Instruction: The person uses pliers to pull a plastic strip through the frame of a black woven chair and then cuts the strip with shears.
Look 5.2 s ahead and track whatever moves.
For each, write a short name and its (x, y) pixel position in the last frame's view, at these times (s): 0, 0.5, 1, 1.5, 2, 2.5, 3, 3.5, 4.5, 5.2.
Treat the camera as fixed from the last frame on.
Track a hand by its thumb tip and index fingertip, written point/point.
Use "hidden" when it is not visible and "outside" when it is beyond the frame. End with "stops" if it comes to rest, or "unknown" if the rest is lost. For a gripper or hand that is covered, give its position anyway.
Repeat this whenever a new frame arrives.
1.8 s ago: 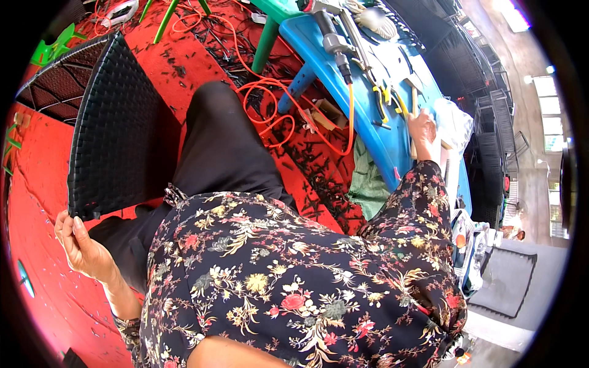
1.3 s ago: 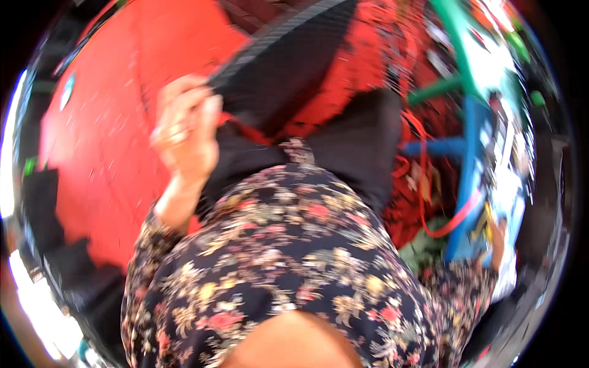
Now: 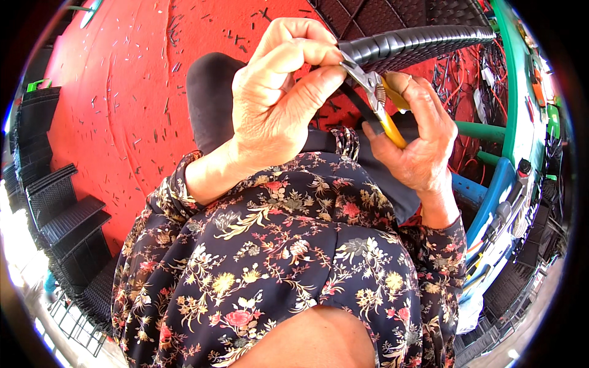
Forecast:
black woven chair: (405, 35) (409, 32) (403, 30) (408, 31) (398, 28) (422, 43) (421, 53) (425, 58) (431, 67) (422, 56)
yellow-handled shears: (379, 98) (378, 101) (378, 103) (488, 153) hidden hidden hidden hidden hidden hidden
black plastic strip: (357, 99) (360, 105) (360, 102) (364, 102) (361, 102) (393, 135) (396, 144) (400, 151) (404, 162) (399, 159)
left hand: (340, 76)/(343, 64) (341, 79)/(345, 67) (343, 75)/(343, 64) (343, 74)/(343, 63) (340, 78)/(342, 67) (375, 107)/(379, 97) (352, 82)/(371, 70) (370, 75)/(390, 53) (369, 66)/(411, 62) (360, 67)/(405, 50)
right hand: (377, 123)/(391, 75) (375, 132)/(383, 76) (375, 135)/(377, 83) (479, 159)/(489, 144) (494, 218)/(499, 207) (391, 111)/(395, 91) (392, 127)/(397, 107) (402, 126)/(399, 114) (395, 120)/(388, 112) (386, 119)/(385, 120)

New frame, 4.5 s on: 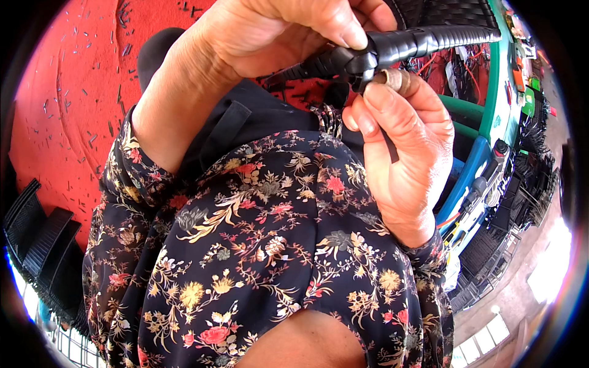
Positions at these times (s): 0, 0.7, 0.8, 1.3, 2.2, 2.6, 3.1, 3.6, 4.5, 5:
black woven chair: (423, 35) (412, 20) (414, 24) (430, 21) (443, 19) (431, 2) outside outside (419, 28) outside
black plastic strip: (385, 136) (385, 134) (387, 136) (373, 66) (379, 97) (391, 114) (390, 122) (392, 123) (487, 197) (487, 197)
left hand: (354, 26)/(395, 29) (345, 25)/(389, 16) (352, 23)/(395, 15) (359, 38)/(362, 17) (361, 50)/(363, 37) (346, 51)/(351, 36) (346, 53)/(351, 37) (332, 44)/(347, 39) (337, 89)/(355, 17) (271, 66)/(271, 43)
right hand: (378, 91)/(367, 81) (368, 89)/(364, 90) (372, 87)/(367, 91) (366, 67)/(379, 78) (388, 71)/(413, 21) (367, 82)/(388, 12) (364, 90)/(383, 18) (364, 92)/(384, 16) (449, 138)/(470, 119) unknown

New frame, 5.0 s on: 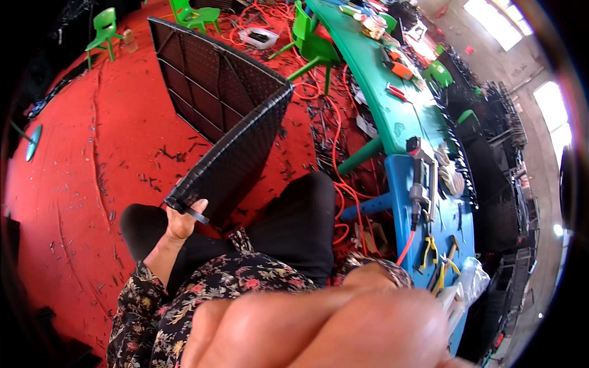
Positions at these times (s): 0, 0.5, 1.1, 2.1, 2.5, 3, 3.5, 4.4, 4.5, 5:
black woven chair: (228, 124) (226, 134) (238, 153) (241, 141) stops
yellow and black needle-nose pliers: (430, 245) (430, 245) (430, 245) (430, 245) (438, 256) (400, 279) (286, 258) (280, 254) (280, 253) (286, 238)
left hand: (202, 203)/(196, 190) (207, 218)/(202, 206) (213, 206)/(213, 199) outside/(381, 344) unknown
right hand: (334, 289)/(250, 230) (243, 206)/(238, 163) (246, 114)/(262, 110) (449, 259)/(453, 258) (433, 258)/(447, 249) (418, 295)/(384, 258) (280, 281)/(269, 266) (274, 275)/(262, 264) (272, 274)/(262, 266) (274, 255)/(280, 242)

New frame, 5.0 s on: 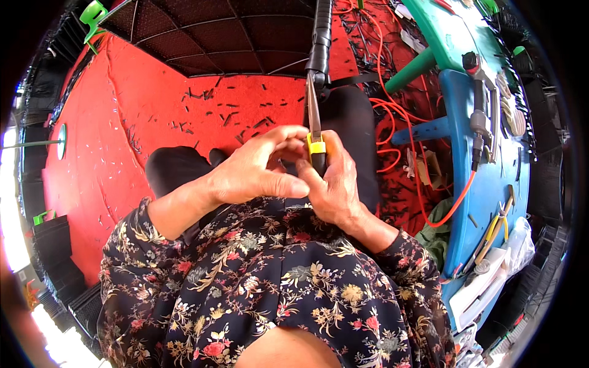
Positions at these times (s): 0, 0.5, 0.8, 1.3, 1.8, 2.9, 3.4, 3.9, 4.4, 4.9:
black woven chair: (258, 39) (258, 39) (258, 39) (261, 32) (261, 45) (243, 42) stops
yellow and black needle-nose pliers: (316, 140) (328, 139) (332, 159) (330, 172) (333, 172) (298, 160) (301, 148) (313, 142) (308, 133) (298, 136)
left hand: (307, 191)/(312, 133) (344, 170)/(345, 136) (292, 104)/(290, 107) (295, 80)/(263, 84) (267, 79)/(241, 101) (287, 173)/(275, 138) (324, 164)/(305, 145) (335, 156)/(336, 135) (353, 165)/(347, 153) (317, 166)/(304, 150)
right hand: (302, 161)/(310, 145) (325, 156)/(332, 127) (315, 180)/(320, 157) (317, 191)/(316, 174) (319, 196)/(314, 180) (288, 184)/(269, 173) (272, 193)/(263, 183) (288, 167)/(293, 145) (295, 180)/(304, 159) (249, 200)/(277, 155)

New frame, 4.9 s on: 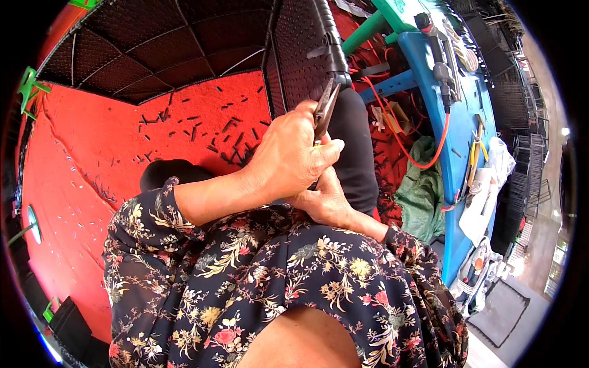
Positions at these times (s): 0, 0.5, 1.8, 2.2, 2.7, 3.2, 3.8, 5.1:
yellow and black needle-nose pliers: (321, 124) (297, 116) (284, 115) (285, 124) (290, 133) (290, 137) (280, 127) (283, 136)
left hand: (336, 145)/(316, 135) (319, 133)/(287, 115) (289, 121)/(271, 109) (292, 123)/(281, 113) (304, 127)/(294, 122) (308, 132)/(300, 123) (299, 135)/(268, 106) (298, 105)/(292, 93)
right hand: (280, 194)/(286, 146) (268, 176)/(263, 139) (255, 196)/(245, 147) (290, 194)/(249, 161) (323, 172)/(257, 169) (325, 167)/(271, 188) (266, 168)/(252, 158) (266, 184)/(258, 162)

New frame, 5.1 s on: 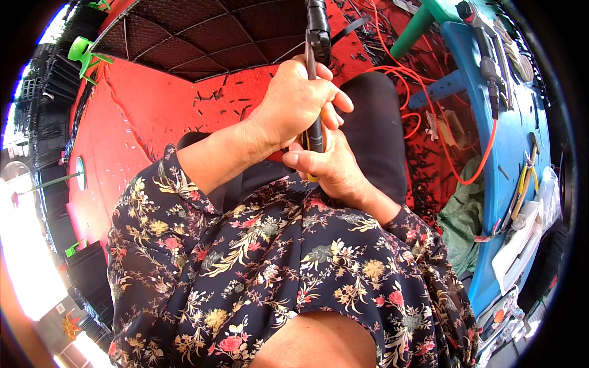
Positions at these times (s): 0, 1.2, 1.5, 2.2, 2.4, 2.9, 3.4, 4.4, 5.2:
black woven chair: (253, 35) (253, 35) (253, 35) (253, 35) (253, 35) (253, 35) (244, 18) (214, 27) (223, 31)
yellow and black needle-nose pliers: (314, 115) (375, 114) (381, 113) (362, 113) (345, 113) (307, 135) (357, 140) (352, 34) (398, 37)
black plastic strip: (351, 29) (351, 29) (351, 29) (351, 29) (351, 29) (351, 29) (351, 29) (332, 44) (345, 52)
left hand: (332, 86)/(328, 75) (400, 58)/(390, 97) (404, 55)/(392, 93) (384, 65)/(373, 96) (373, 85)/(365, 98) (294, 83)/(292, 71) (306, 49)/(305, 48) (302, 37)/(305, 43) (307, 46)/(310, 53)
right hand: (288, 158)/(288, 138) (343, 152)/(378, 126) (351, 151)/(389, 127) (333, 151)/(376, 124) (312, 151)/(345, 125) (305, 181)/(299, 153) (345, 185)/(336, 152) (303, 56)/(355, 17) (329, 65)/(360, 22)

